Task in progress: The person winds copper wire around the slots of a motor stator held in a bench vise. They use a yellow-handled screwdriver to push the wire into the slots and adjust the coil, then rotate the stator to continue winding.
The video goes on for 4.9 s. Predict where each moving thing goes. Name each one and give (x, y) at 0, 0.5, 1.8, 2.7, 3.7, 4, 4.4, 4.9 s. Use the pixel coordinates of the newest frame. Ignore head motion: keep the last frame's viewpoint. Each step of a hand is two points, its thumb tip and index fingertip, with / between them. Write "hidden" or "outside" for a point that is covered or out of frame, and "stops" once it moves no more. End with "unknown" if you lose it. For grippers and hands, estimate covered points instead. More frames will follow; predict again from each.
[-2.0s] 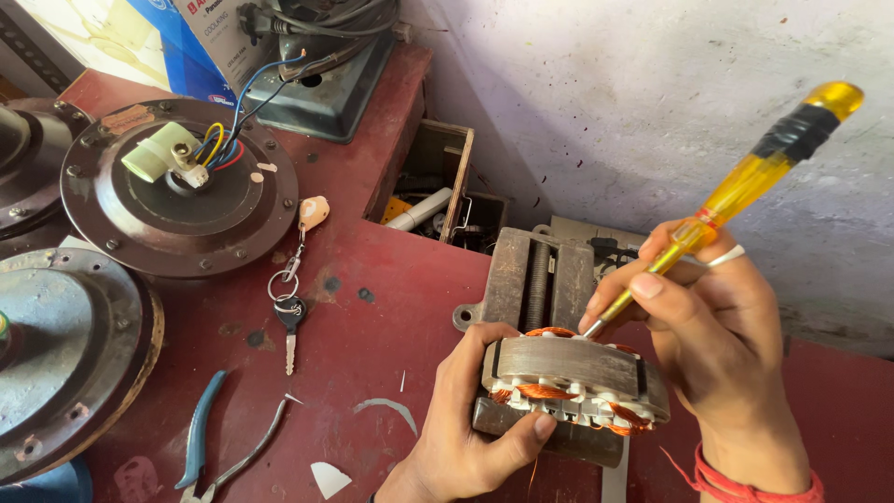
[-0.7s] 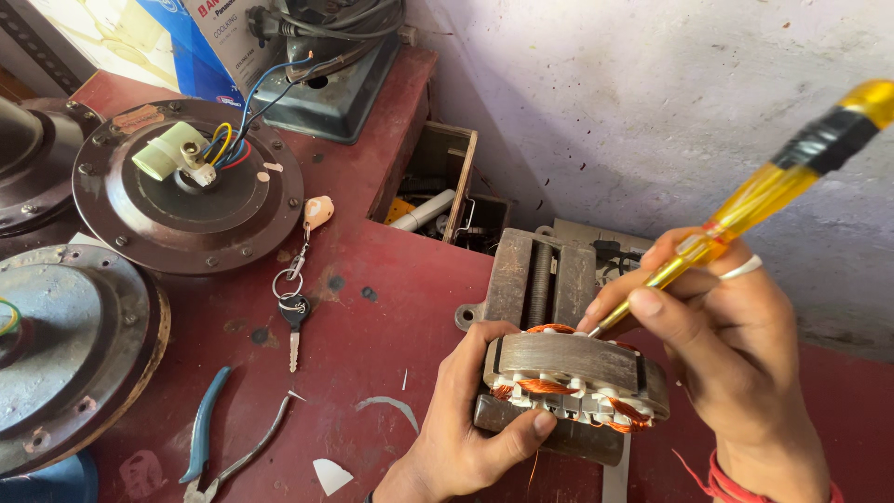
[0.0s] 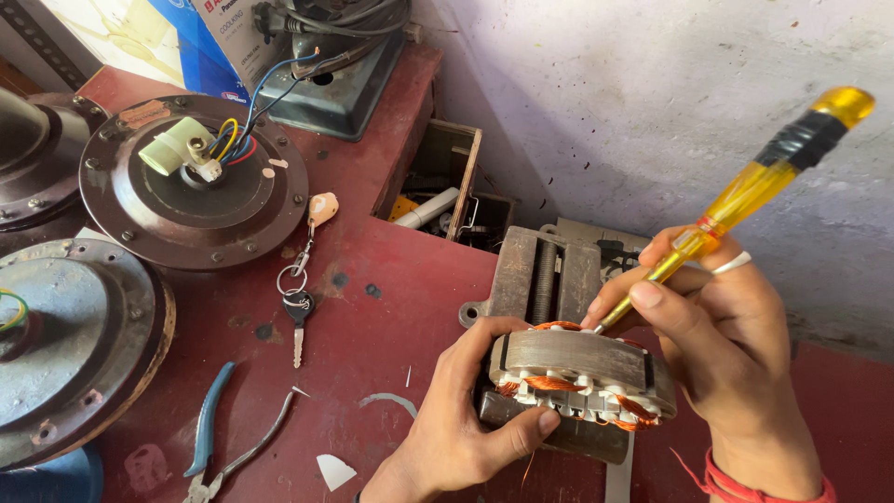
yellow-handled screwdriver: (729, 208) (708, 233) hidden hidden hidden hidden hidden hidden
motor stator with copper coils: (581, 373) (578, 376) (580, 395) (589, 381) (586, 409) (584, 408) (588, 397) (584, 385)
strand of copper wire: (528, 467) (528, 467) (528, 467) (528, 467) (524, 496) outside stops
left hand: (553, 420)/(535, 337) (553, 429)/(550, 338) (551, 457)/(559, 392) (563, 453)/(573, 392) (563, 481)/(579, 410) (560, 481)/(577, 409) (564, 472)/(555, 391) (566, 456)/(553, 386)
right hand: (651, 289)/(649, 260) (653, 291)/(645, 264) (586, 484)/(632, 392) (597, 456)/(637, 392) outside outside (583, 472)/(629, 390) (584, 453)/(589, 389)

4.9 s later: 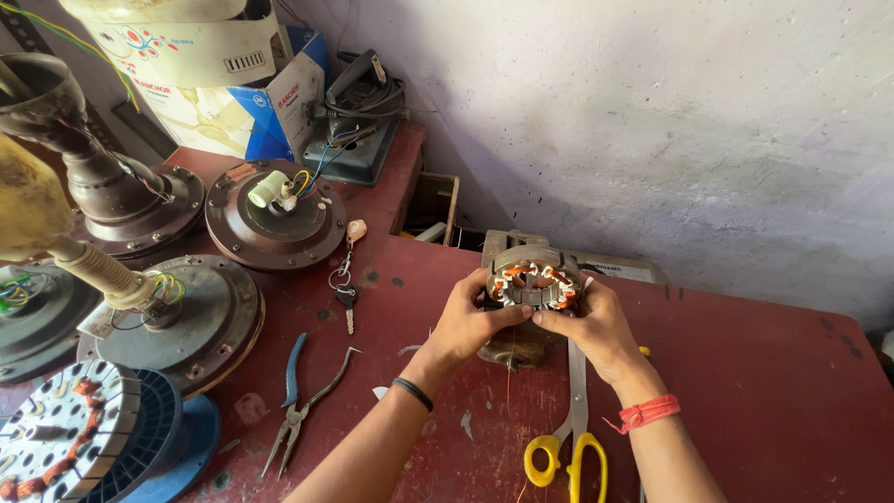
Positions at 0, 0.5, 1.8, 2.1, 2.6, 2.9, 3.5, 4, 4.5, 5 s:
strand of copper wire: (508, 388) (508, 388) (508, 388) (508, 388) (508, 388) (508, 388) (510, 393) (526, 410) (512, 420) (493, 435)
left hand: (528, 312)/(519, 286) (528, 313)/(522, 276) (525, 318)/(524, 287) (524, 317)/(522, 286) (535, 315)/(525, 289) (534, 319)/(530, 292) (532, 323)/(527, 295) (530, 320)/(525, 293) (530, 321)/(515, 282) (508, 372)/(485, 339)
right hand: (539, 317)/(538, 287) (542, 318)/(538, 287) (543, 317)/(541, 291) (548, 317)/(542, 291) (550, 315)/(542, 295) (548, 316)/(541, 296) (512, 374)/(504, 378) (528, 430)/(510, 449) (566, 399)/(578, 382) (529, 345)/(527, 310)

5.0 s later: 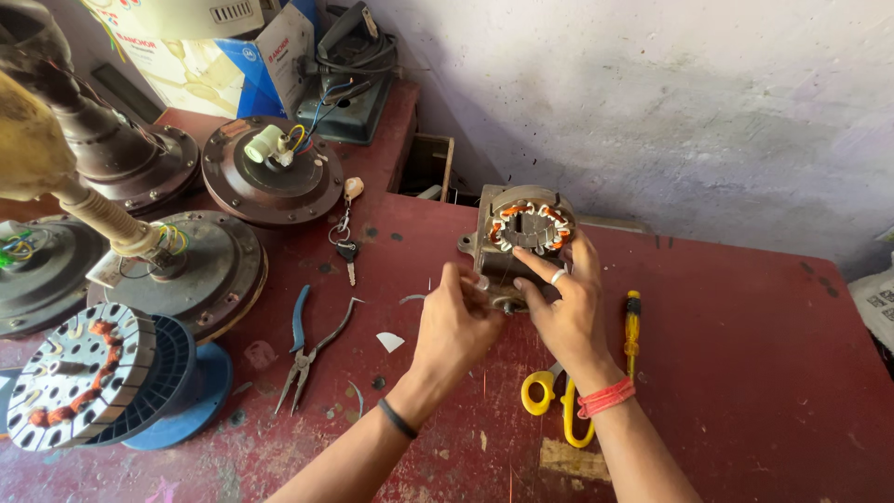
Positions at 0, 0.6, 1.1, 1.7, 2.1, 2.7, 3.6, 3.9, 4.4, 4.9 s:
strand of copper wire: (485, 366) (482, 374) (484, 397) (493, 359) (496, 357) (494, 359) (474, 366) (470, 369) stops
left hand: (498, 309)/(476, 281) (478, 379)/(491, 401) (503, 267)/(515, 293) (517, 251)/(518, 285) (517, 252)/(521, 283) (507, 252)/(518, 291) (498, 266)/(505, 304) (495, 278)/(502, 316) (497, 266)/(463, 235) (528, 248)/(524, 205)
right hand: (517, 284)/(515, 250) (508, 285)/(510, 267) (523, 271)/(527, 254) (553, 221)/(532, 207) (537, 245)/(528, 228) (527, 256)/(521, 229) (524, 262)/(516, 232) (519, 263)/(516, 233) (525, 259)/(519, 237) (529, 263)/(524, 234)

